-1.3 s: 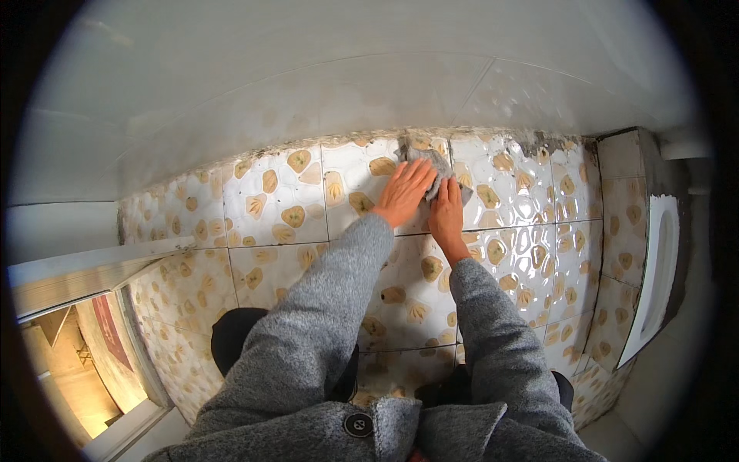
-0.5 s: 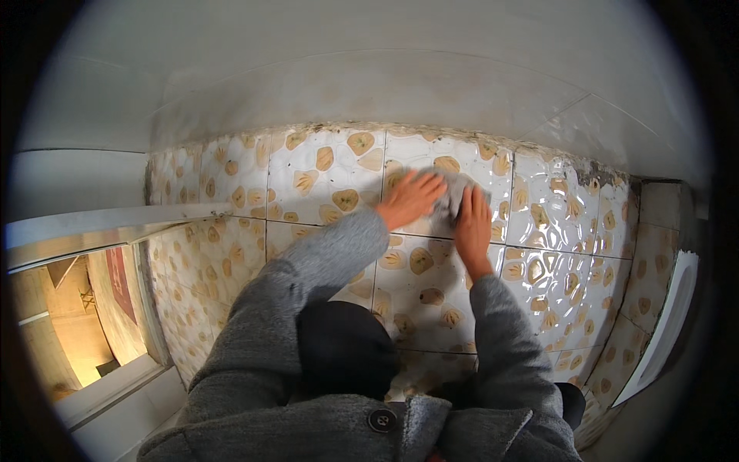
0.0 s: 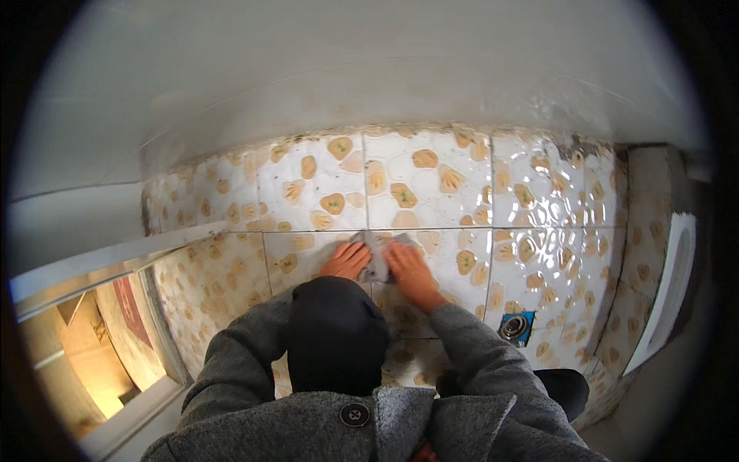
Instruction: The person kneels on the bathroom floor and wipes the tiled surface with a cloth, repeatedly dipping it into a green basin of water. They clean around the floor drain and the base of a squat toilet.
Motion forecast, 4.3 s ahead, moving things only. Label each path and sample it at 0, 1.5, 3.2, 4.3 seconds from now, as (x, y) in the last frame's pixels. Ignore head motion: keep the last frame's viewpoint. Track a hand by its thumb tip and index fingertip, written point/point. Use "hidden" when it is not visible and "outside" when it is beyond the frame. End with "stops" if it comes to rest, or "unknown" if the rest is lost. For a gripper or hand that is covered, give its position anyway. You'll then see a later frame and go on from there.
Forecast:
gray cloth: (378, 255) (627, 228) outside outside
left hand: (359, 268)/(368, 253) (657, 194)/(654, 190) outside (489, 449)/(484, 445)
right hand: (399, 265)/(391, 246) (566, 314)/(572, 307) outside outside

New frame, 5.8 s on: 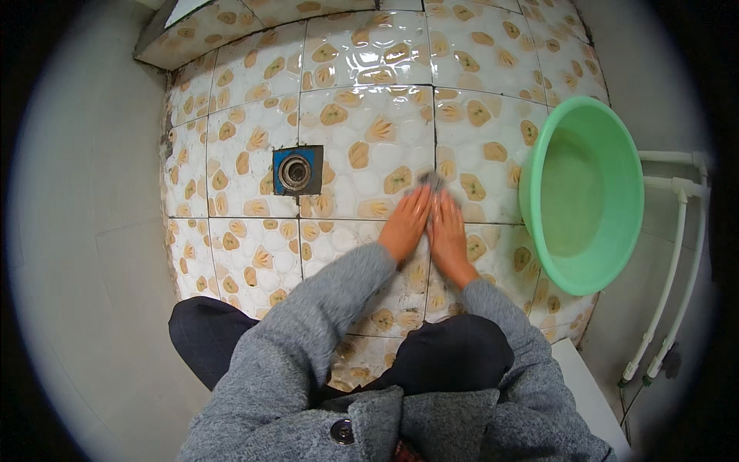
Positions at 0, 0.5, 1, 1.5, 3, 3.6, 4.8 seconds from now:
gray cloth: (433, 188) (376, 210) (419, 137) (412, 121) (455, 150) (352, 222) (463, 239)
left hand: (423, 219)/(429, 192) (382, 243)/(382, 217) (417, 173)/(418, 148) (408, 154)/(412, 130) (446, 175)/(451, 154) (333, 234)/(334, 214) (443, 266)/(455, 240)
right hand: (430, 221)/(437, 194) (390, 239)/(384, 214) (431, 166)/(426, 144) (424, 150)/(419, 128) (463, 169)/(474, 147) (366, 232)/(349, 216) (472, 252)/(486, 229)

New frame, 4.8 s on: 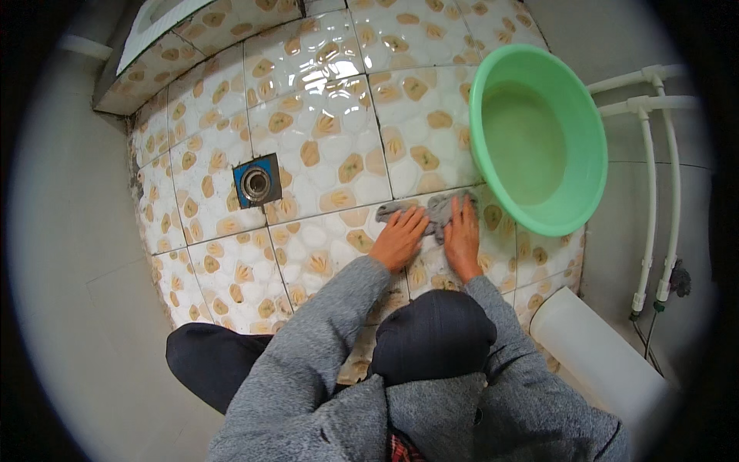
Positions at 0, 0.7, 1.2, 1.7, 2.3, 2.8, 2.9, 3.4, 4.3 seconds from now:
gray cloth: (431, 213) (376, 218) (377, 217) (381, 215) (372, 218) (398, 171) (421, 163) (444, 232) (519, 220)
green plastic basin: (538, 140) (538, 140) (534, 133) (489, 87) (399, 56) stops
left hand: (418, 242)/(423, 215) (360, 231)/(352, 206) (360, 236)/(355, 206) (361, 238)/(356, 204) (350, 235)/(348, 218) (376, 205)/(381, 180) (405, 196)/(412, 169) (405, 258)/(424, 240) (463, 251)/(480, 223)
right hand: (444, 223)/(452, 197) (528, 243)/(518, 234) (552, 207)/(549, 201) (501, 158)/(500, 157) (370, 161)/(371, 154) (403, 180)/(404, 156) (434, 164)/(437, 139) (441, 255)/(442, 230) (505, 254)/(520, 234)

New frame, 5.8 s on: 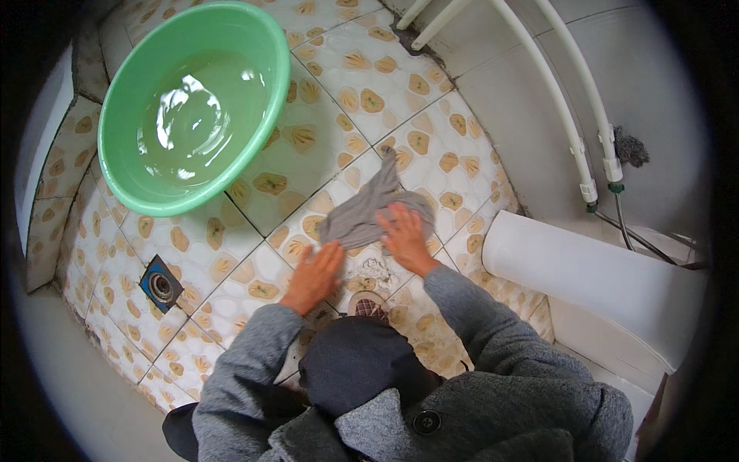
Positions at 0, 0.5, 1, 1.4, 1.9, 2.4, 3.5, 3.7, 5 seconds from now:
gray cloth: (372, 211) (369, 162) (391, 212) (267, 240) (233, 308) (99, 181) (236, 179) (265, 194) (273, 208)
left hand: (338, 281)/(339, 247) (364, 239)/(361, 207) (341, 272)/(348, 244) (239, 298)/(239, 290) (206, 307)/(215, 302) unknown
right hand: (382, 238)/(377, 214) (387, 181)/(391, 152) (392, 236)/(395, 209) (275, 276)/(255, 266) (250, 311)/(239, 297) (101, 65)/(82, 65) (280, 163)/(287, 157) (302, 173)/(309, 166) (266, 183)/(268, 178)

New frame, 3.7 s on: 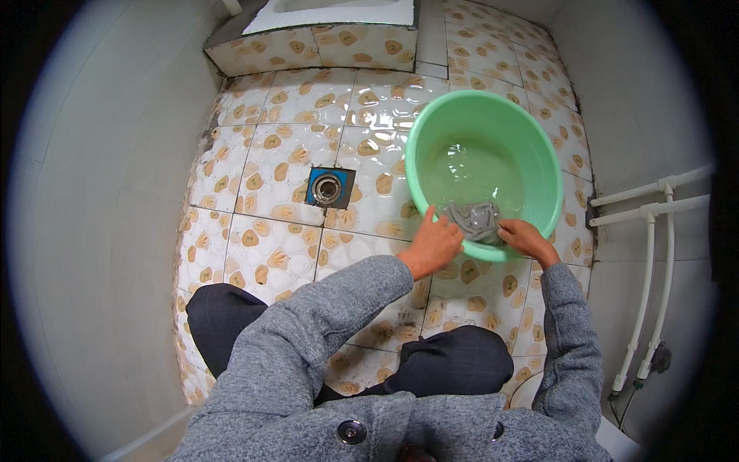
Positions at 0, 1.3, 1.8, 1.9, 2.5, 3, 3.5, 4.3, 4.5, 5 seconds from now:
gray cloth: (473, 222) (469, 233) (481, 221) (477, 223) (476, 237) (383, 127) (302, 225) (363, 216) (362, 231) (272, 250)
left hand: (458, 250)/(454, 239) (457, 205)/(452, 206) (485, 195)/(477, 201) (480, 197)/(469, 203) (486, 203)/(474, 213) (352, 88)/(359, 105) (242, 195)/(258, 198) (361, 256)/(361, 228) (358, 267)/(360, 239) (281, 276)/(274, 249)
right hand: (500, 233)/(504, 233) (479, 217)/(480, 216) (497, 205)/(476, 205) (491, 203)/(472, 204) (488, 205)/(472, 208) (431, 138)/(425, 144) (364, 194)/(368, 197) (370, 244)/(373, 219) (372, 255)/(372, 231) (288, 275)/(281, 254)

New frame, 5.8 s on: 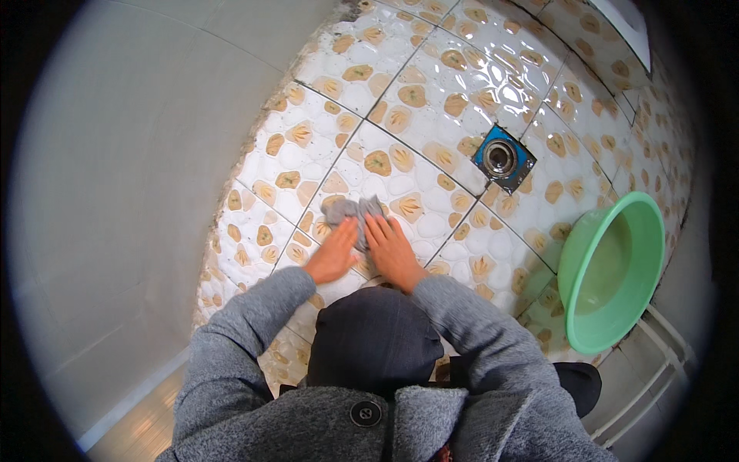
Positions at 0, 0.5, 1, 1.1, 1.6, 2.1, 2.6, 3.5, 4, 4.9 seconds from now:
gray cloth: (354, 217) (376, 158) (409, 138) (385, 136) (367, 146) (412, 204) (339, 202) (364, 181) (415, 212) (391, 222)
left hand: (357, 258)/(357, 225) (369, 181)/(367, 154) (408, 161)/(404, 130) (382, 160)/(375, 129) (372, 170)/(365, 142) (409, 237)/(416, 204) (346, 232)/(336, 206) (369, 196)/(366, 171) (411, 243)/(418, 215) (384, 251)/(396, 223)
right hand: (372, 247)/(367, 225) (395, 189)/(393, 165) (421, 181)/(424, 155) (403, 171)/(402, 146) (384, 182)/(380, 158) (416, 255)/(418, 225) (360, 234)/(353, 212) (384, 219)/(378, 193) (431, 261)/(423, 236) (406, 269)/(401, 244)

